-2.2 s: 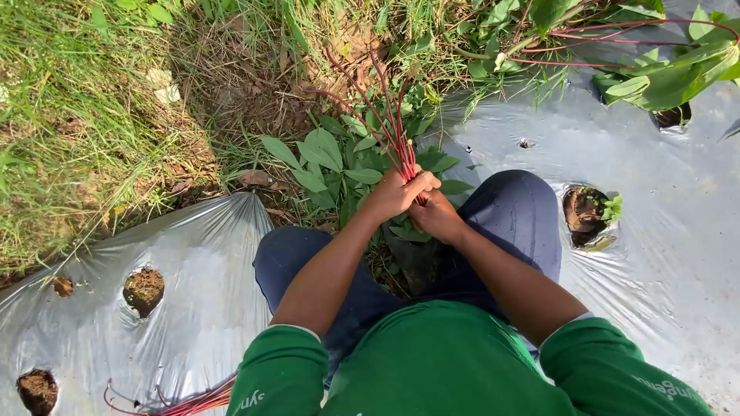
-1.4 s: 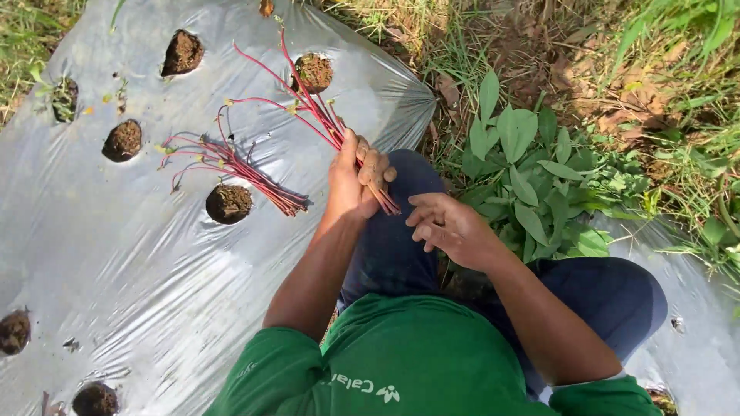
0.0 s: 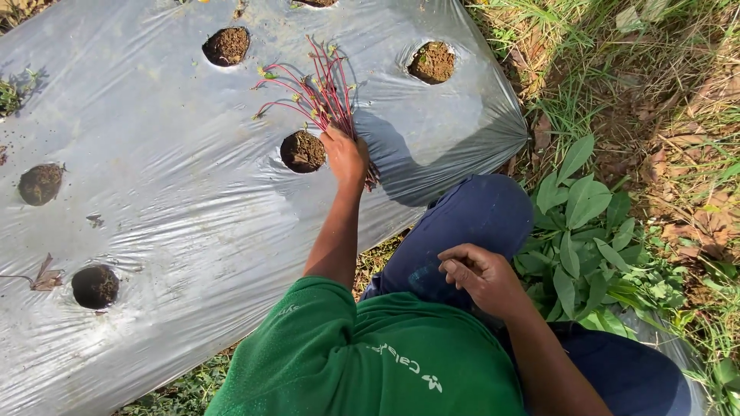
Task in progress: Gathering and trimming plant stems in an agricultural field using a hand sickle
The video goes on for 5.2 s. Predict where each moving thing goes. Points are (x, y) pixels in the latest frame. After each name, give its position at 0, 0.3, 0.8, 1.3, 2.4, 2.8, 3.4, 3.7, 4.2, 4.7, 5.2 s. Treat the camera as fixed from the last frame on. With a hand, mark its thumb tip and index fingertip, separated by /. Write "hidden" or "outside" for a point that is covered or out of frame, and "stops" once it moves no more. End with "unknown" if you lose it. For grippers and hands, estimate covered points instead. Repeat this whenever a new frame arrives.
left hand: (359, 141)/(332, 127) (396, 143)/(384, 124) (612, 291)/(617, 273) (569, 298)/(571, 291) (711, 241)/(700, 236) (697, 190)/(685, 185) (683, 172)/(680, 168) (682, 178)/(676, 175) (685, 181)/(682, 182) (694, 191)/(693, 191) (692, 196)/(692, 196)
right hand: (448, 261)/(439, 256) (469, 261)/(460, 254) (563, 289)/(556, 284) (651, 324)/(649, 323) (601, 296)/(601, 296) (563, 284)/(586, 284) (528, 276)/(537, 263) (570, 283)/(590, 282) (531, 264)/(532, 249) (546, 301)/(547, 308) (563, 292)/(553, 301)

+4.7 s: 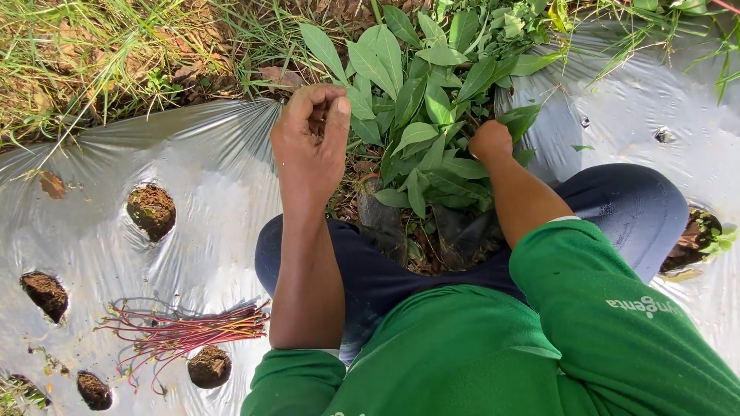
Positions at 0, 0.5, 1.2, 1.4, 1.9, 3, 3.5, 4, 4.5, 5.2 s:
hand sickle with wooden handle: hidden hidden hidden hidden (505, 87) (635, 97) (610, 82) (529, 122) (457, 162) (465, 144)
small bunch of leafy stems: hidden hidden hidden hidden hidden hidden (466, 102) (430, 146) (395, 192) (425, 177)
left hand: (337, 100)/(340, 93) (345, 103)/(347, 96) (351, 106)/(349, 98) (354, 105)/(352, 97) (405, 127)/(399, 122) (465, 142)/(476, 122) (460, 95)/(460, 87) (401, 133)/(404, 120) (356, 186)/(357, 168) (390, 181)/(400, 175)
right hand: (477, 143)/(485, 144) (472, 129)/(479, 140) (477, 131)/(483, 131) (468, 125)/(479, 119) (495, 65)/(524, 76) (639, 81)/(628, 78) (583, 88)/(590, 79) (494, 147)/(501, 128) (428, 193)/(436, 154) (447, 168)/(445, 160)

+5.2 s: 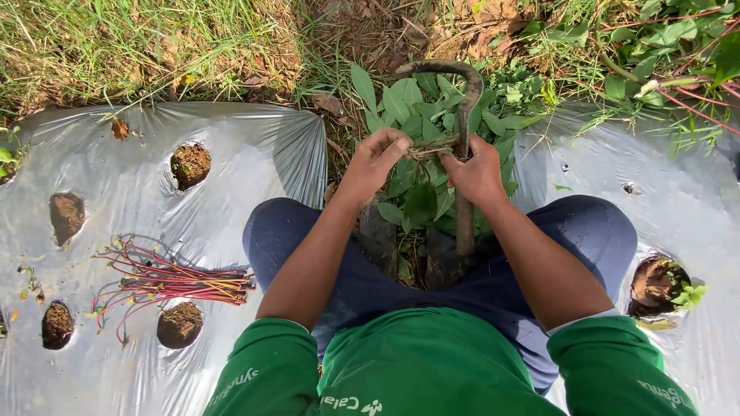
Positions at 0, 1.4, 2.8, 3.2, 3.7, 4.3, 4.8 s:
hand sickle with wooden handle: (464, 136) (464, 140) (484, 130) (470, 147) (465, 155) (449, 155) (452, 159)
small bunch of leafy stems: (428, 153) (425, 154) (404, 150) (410, 156) (412, 164) (390, 167) (395, 172)
left hand: (401, 139)/(409, 141) (422, 161)/(399, 109) (403, 138)/(416, 140) (407, 139)/(427, 145) (417, 153)/(425, 158) (386, 139)/(407, 148) (404, 136)/(417, 155)
right hand: (447, 155)/(446, 149) (441, 154)/(442, 141) (467, 133)/(486, 141) (459, 146)/(474, 151) (459, 156)/(473, 157) (436, 151)/(453, 153) (452, 156)/(459, 157)

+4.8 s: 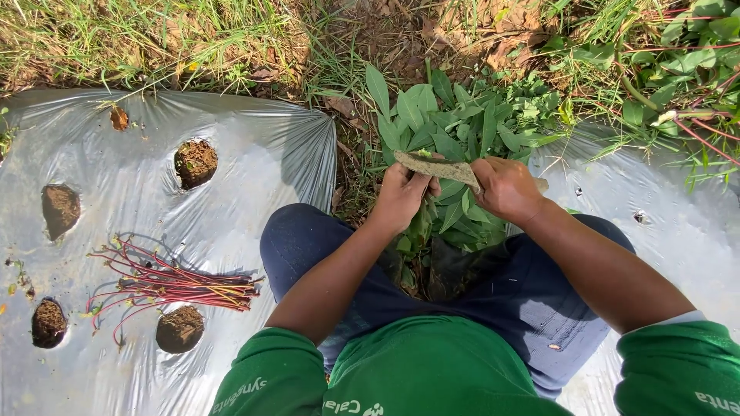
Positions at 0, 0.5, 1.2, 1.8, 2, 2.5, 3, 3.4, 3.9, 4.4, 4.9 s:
hand sickle with wooden handle: (474, 180) (485, 146) (479, 181) (479, 180) (480, 178) (479, 179) (474, 175) (485, 169) (483, 183) (484, 153) (495, 157)
small bunch of leafy stems: (420, 194) (425, 185) (425, 199) (427, 203) (428, 202) (424, 200) (424, 198) (425, 206) (423, 229) (431, 249) (435, 191)
left hand: (433, 158)/(444, 178) (431, 166)/(441, 170) (432, 162)/(443, 150) (432, 166)/(447, 175) (428, 161)/(444, 150) (430, 168)/(440, 171) (425, 165)/(432, 177) (418, 157)/(441, 165) (416, 170)/(431, 174) (453, 210)/(463, 226) (443, 174)/(448, 164)
right hand: (474, 177)/(481, 179) (483, 155)/(496, 159) (477, 174)/(485, 178) (480, 177)/(485, 175) (481, 174)/(485, 174) (479, 174)/(485, 176) (471, 173)/(481, 172) (471, 169)/(487, 174) (474, 176)/(487, 181) (474, 158)/(485, 159) (458, 169)/(460, 156)

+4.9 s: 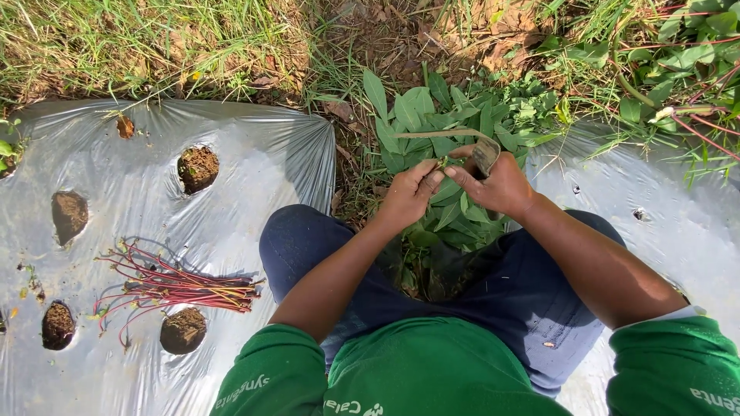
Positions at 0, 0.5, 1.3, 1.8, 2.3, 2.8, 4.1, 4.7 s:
hand sickle with wooden handle: (486, 156) (482, 158) (479, 149) (472, 153) (469, 159) (471, 173) (477, 156) (479, 167)
small bunch of leafy stems: (429, 191) (433, 186) (430, 182) (436, 190) (435, 206) (418, 197) (433, 195) (422, 193)
left hand: (436, 174)/(441, 164) (440, 172)/(438, 156) (437, 170)/(434, 154) (448, 181)/(443, 164) (444, 185)/(451, 192) (416, 162)/(428, 171) (437, 174)/(448, 172) (417, 157)/(433, 160)
right hand: (449, 168)/(452, 156) (452, 166)/(458, 168) (460, 154)/(455, 159) (445, 172)/(445, 165) (445, 177)/(443, 168) (459, 171)/(473, 174) (449, 162)/(448, 154) (454, 164)/(468, 165)

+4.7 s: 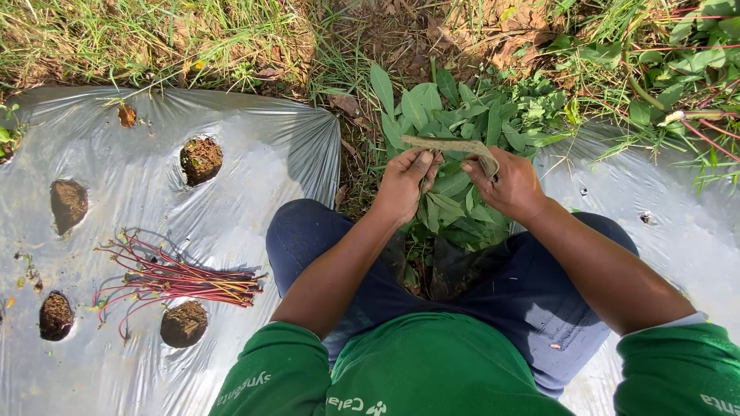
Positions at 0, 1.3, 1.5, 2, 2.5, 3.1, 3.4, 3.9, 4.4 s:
hand sickle with wooden handle: (489, 165) (494, 144) (492, 145) (495, 141) (497, 139) (485, 145) (480, 147) (489, 167) (479, 176)
small bunch of leafy stems: (429, 191) (445, 183) (445, 180) (447, 176) (445, 174) (444, 178) (441, 183) (424, 182) (424, 180)
left hand: (425, 154)/(441, 157) (455, 169)/(449, 157) (455, 167)/(449, 155) (455, 169)/(450, 151) (452, 167)/(449, 159) (446, 168)/(451, 166) (448, 171)/(452, 185) (421, 151)/(431, 163) (422, 154)/(431, 152)
right hand: (464, 162)/(478, 163) (466, 153)/(464, 167) (464, 150)/(463, 159) (466, 152)/(467, 159) (467, 154)/(466, 146) (458, 158)/(454, 151) (458, 161)/(452, 158) (472, 163)/(484, 171) (477, 169)/(487, 175)

